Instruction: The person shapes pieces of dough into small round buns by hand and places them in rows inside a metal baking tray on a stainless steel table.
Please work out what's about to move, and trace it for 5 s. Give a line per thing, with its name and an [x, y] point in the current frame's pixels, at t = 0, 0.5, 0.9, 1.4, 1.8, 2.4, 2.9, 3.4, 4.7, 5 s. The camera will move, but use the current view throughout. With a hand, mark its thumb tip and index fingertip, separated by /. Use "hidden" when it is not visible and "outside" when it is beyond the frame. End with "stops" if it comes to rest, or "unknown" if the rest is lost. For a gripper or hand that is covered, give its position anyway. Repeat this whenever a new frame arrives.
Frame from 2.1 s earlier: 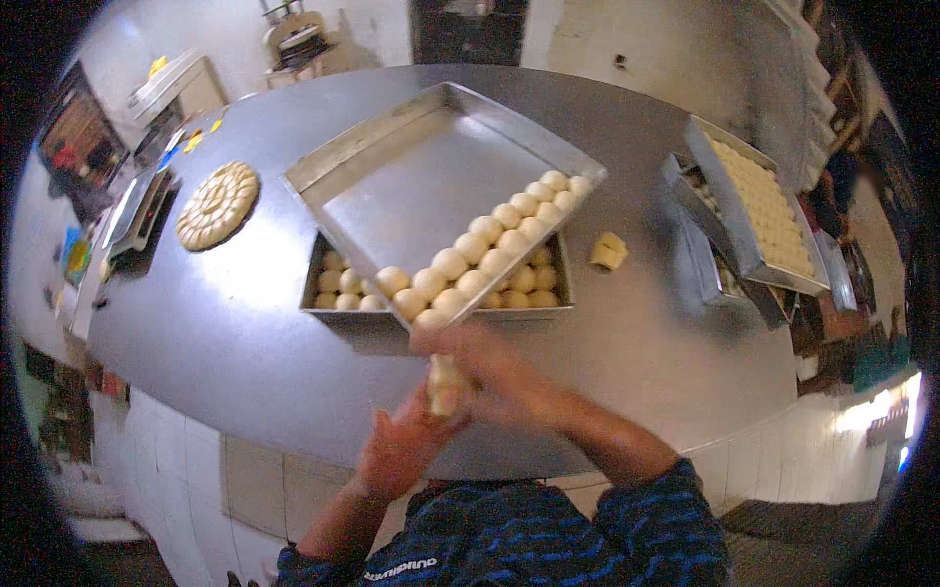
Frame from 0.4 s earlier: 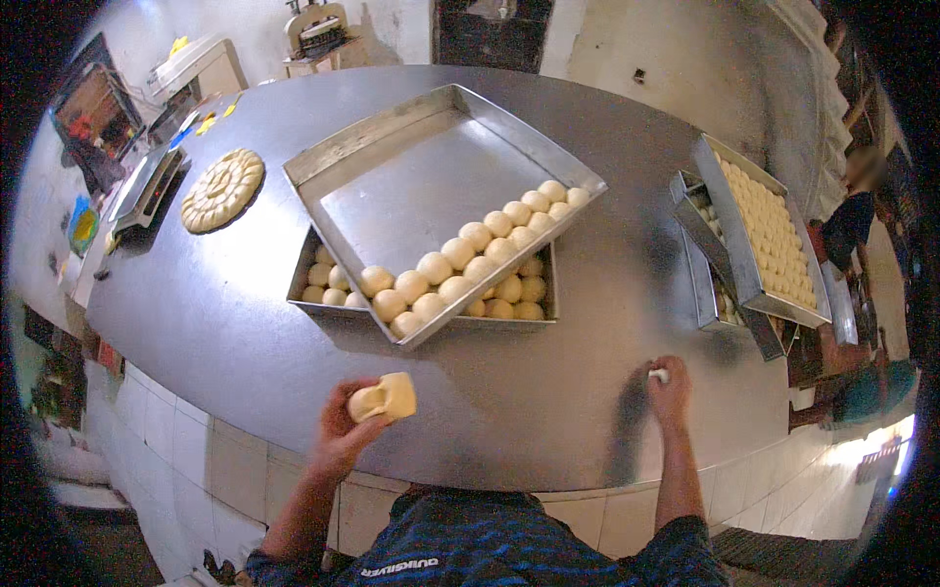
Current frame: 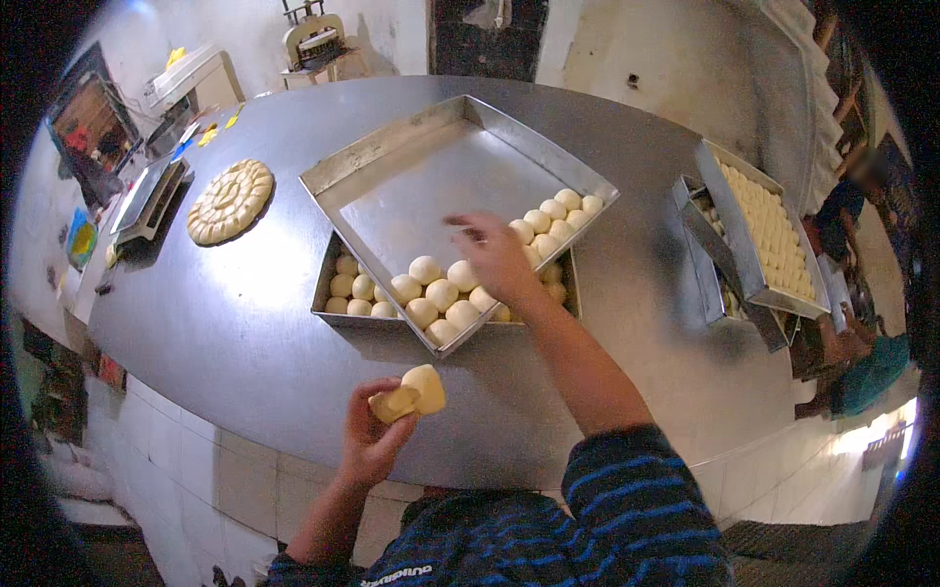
small dough piece: [423, 387] [620, 411] [636, 372] [647, 372] [655, 371] [439, 256] stops
small dough piece: [391, 404] [489, 397] [471, 419] [501, 425] [435, 408] [392, 401] [605, 379] hidden [453, 238] [453, 238]
left hand: [413, 417]/[402, 392] [504, 401]/[497, 392] [513, 423]/[496, 409] [523, 421]/[502, 422] [451, 425]/[435, 410] [353, 388]/[395, 382] [496, 427]/[515, 415] [456, 426]/[463, 421] [406, 409]/[402, 402] [222, 292]/[222, 291]
right hand: [476, 235]/[476, 204] [624, 405]/[628, 378] [632, 358]/[642, 350] [621, 355]/[627, 349] [651, 368]/[659, 356] [460, 266]/[457, 244] [595, 376]/[609, 346] [587, 371]/[599, 364] [458, 218]/[448, 204] [326, 428]/[310, 395]

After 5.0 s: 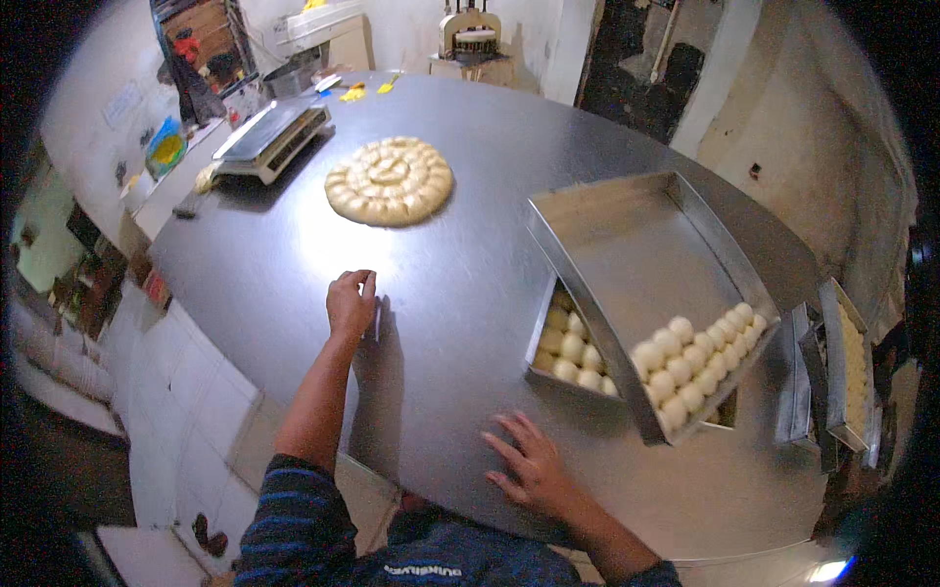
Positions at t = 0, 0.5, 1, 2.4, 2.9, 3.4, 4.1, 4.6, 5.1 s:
small dough piece: hidden hidden [451, 384] [653, 499] [751, 347] [691, 319] stops
small dough piece: hidden hidden [420, 374] [489, 413] [501, 413] [529, 458] [673, 490] [694, 472] [714, 452]
small dough piece: hidden hidden [418, 334] [484, 398] [493, 401] [516, 438] [655, 293] [674, 289] [490, 340]
left hand: [374, 279]/[371, 276] [399, 208]/[367, 198] [419, 369]/[409, 324] [491, 427]/[493, 392] [506, 418]/[504, 381] [518, 449]/[523, 428] [672, 261]/[663, 275] [682, 282]/[672, 277] [506, 345]/[492, 329]
right hand: [496, 481]/[492, 445] [488, 469]/[492, 435] [474, 418]/[499, 392] [640, 485]/[657, 479] [761, 356]/[770, 338] [543, 470]/[556, 431] [662, 484]/[681, 476] [652, 472]/[664, 468] [723, 446]/[728, 434]

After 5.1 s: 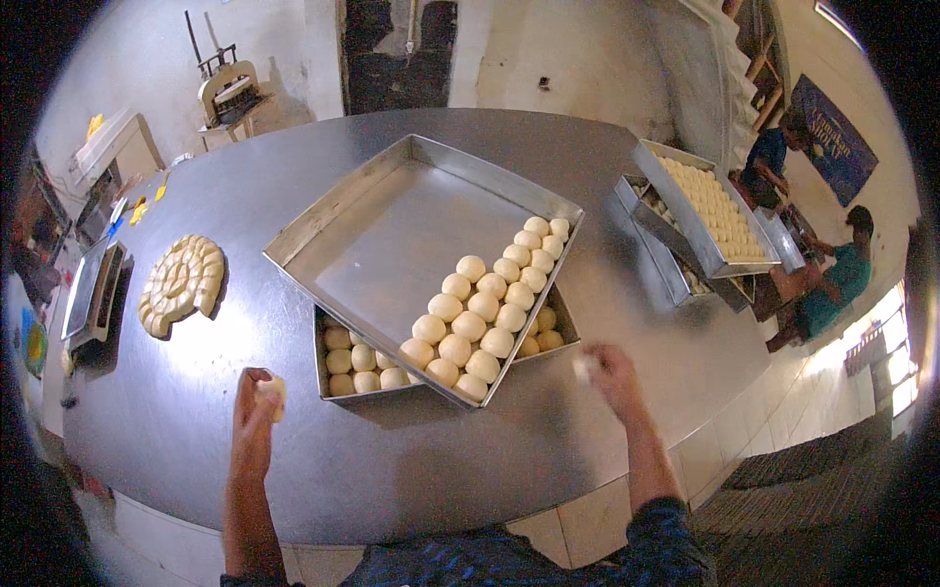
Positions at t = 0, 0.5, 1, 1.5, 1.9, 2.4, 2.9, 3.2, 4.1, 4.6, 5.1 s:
small dough piece: [586, 367] [486, 253] stops
small dough piece: [270, 396] [293, 436] [483, 461] [478, 443] [500, 443] [574, 325] [499, 239] stops
small dough piece: hidden hidden [216, 284] [222, 319] [254, 402] [303, 424] [359, 446] [490, 476] hidden hidden [514, 225]
small dough piece: hidden hidden [213, 299] [214, 322] [233, 403] [274, 431] [323, 455] [301, 451] [267, 446] [302, 428] [294, 468]
left hand: [286, 393]/[270, 386] [285, 438]/[290, 430] [211, 321]/[210, 325] [220, 327]/[207, 308] [244, 417]/[243, 386] [294, 439]/[283, 420] [344, 464]/[330, 440] [306, 458]/[304, 443] [296, 457]/[278, 446] [320, 445]/[308, 422] [287, 450]/[294, 460]
right hand: [585, 362]/[586, 346] [402, 324]/[393, 289] [474, 449]/[484, 424] [468, 444]/[478, 440] [493, 434]/[507, 426] [583, 325]/[584, 308] [461, 329]/[455, 295] [477, 488]/[475, 465] [542, 402]/[560, 390] [550, 427]/[559, 406] [528, 194]/[531, 179]

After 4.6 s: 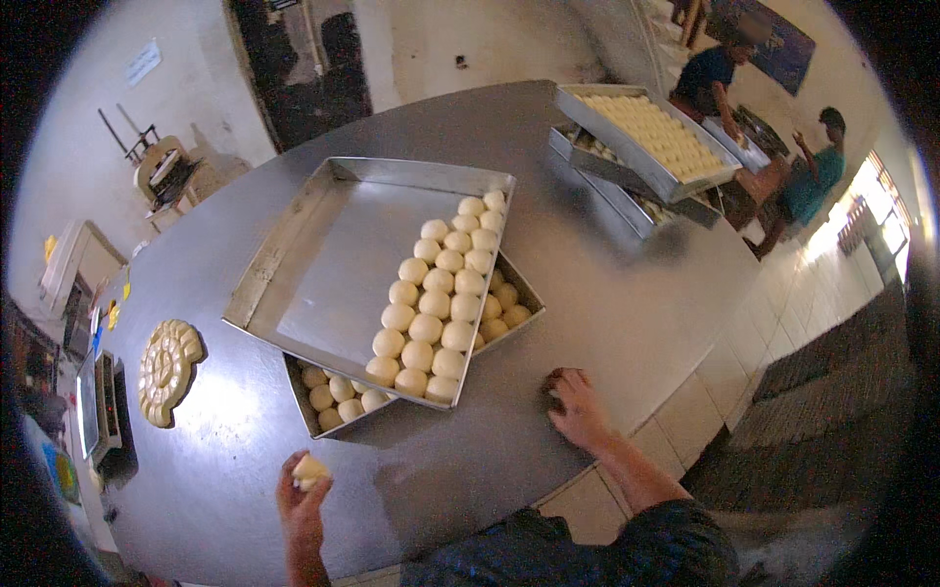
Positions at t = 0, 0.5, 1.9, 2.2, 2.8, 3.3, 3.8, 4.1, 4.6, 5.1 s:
small dough piece: [308, 471] [314, 509] [514, 409] [530, 403] [498, 118] [445, 201] stops
small dough piece: hidden hidden [211, 452] [234, 466] [289, 490] [367, 488] [493, 437] [506, 417] [527, 382] [549, 342]
small dough piece: hidden hidden [200, 446] [223, 463] [269, 499] [343, 508] [285, 522] [274, 536] [310, 510] [316, 511]
left hand: [326, 482]/[309, 464] [299, 495]/[309, 503] [194, 448]/[186, 440] [219, 474]/[215, 454] [268, 504]/[260, 483] [352, 515]/[335, 491] [288, 522]/[272, 520] [284, 531]/[269, 533] [329, 506]/[311, 508] [330, 515]/[310, 509]
right hand: [547, 400]/[549, 377] [450, 178]/[449, 162] [484, 413]/[494, 409] [495, 420]/[510, 409] [508, 116]/[510, 103] [396, 414]/[368, 381] [483, 427]/[490, 398] [526, 392]/[536, 376] [508, 424]/[513, 403] [562, 346]/[553, 324]

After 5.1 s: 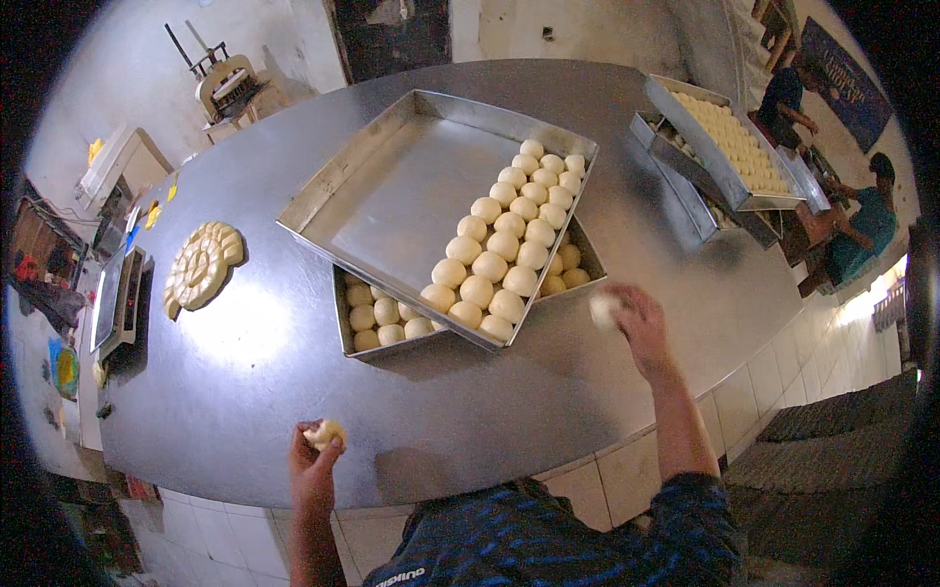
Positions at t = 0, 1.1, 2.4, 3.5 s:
small dough piece: [605, 310] [410, 281] stops
small dough piece: [325, 434] hidden [469, 190] [423, 261]
left hand: [340, 440]/[321, 431] [338, 392]/[339, 382] [352, 388]/[347, 378] [401, 172]/[393, 167]
right hand: [617, 317]/[611, 293] [543, 385]/[557, 361] [471, 203]/[469, 183] [517, 447]/[512, 432]

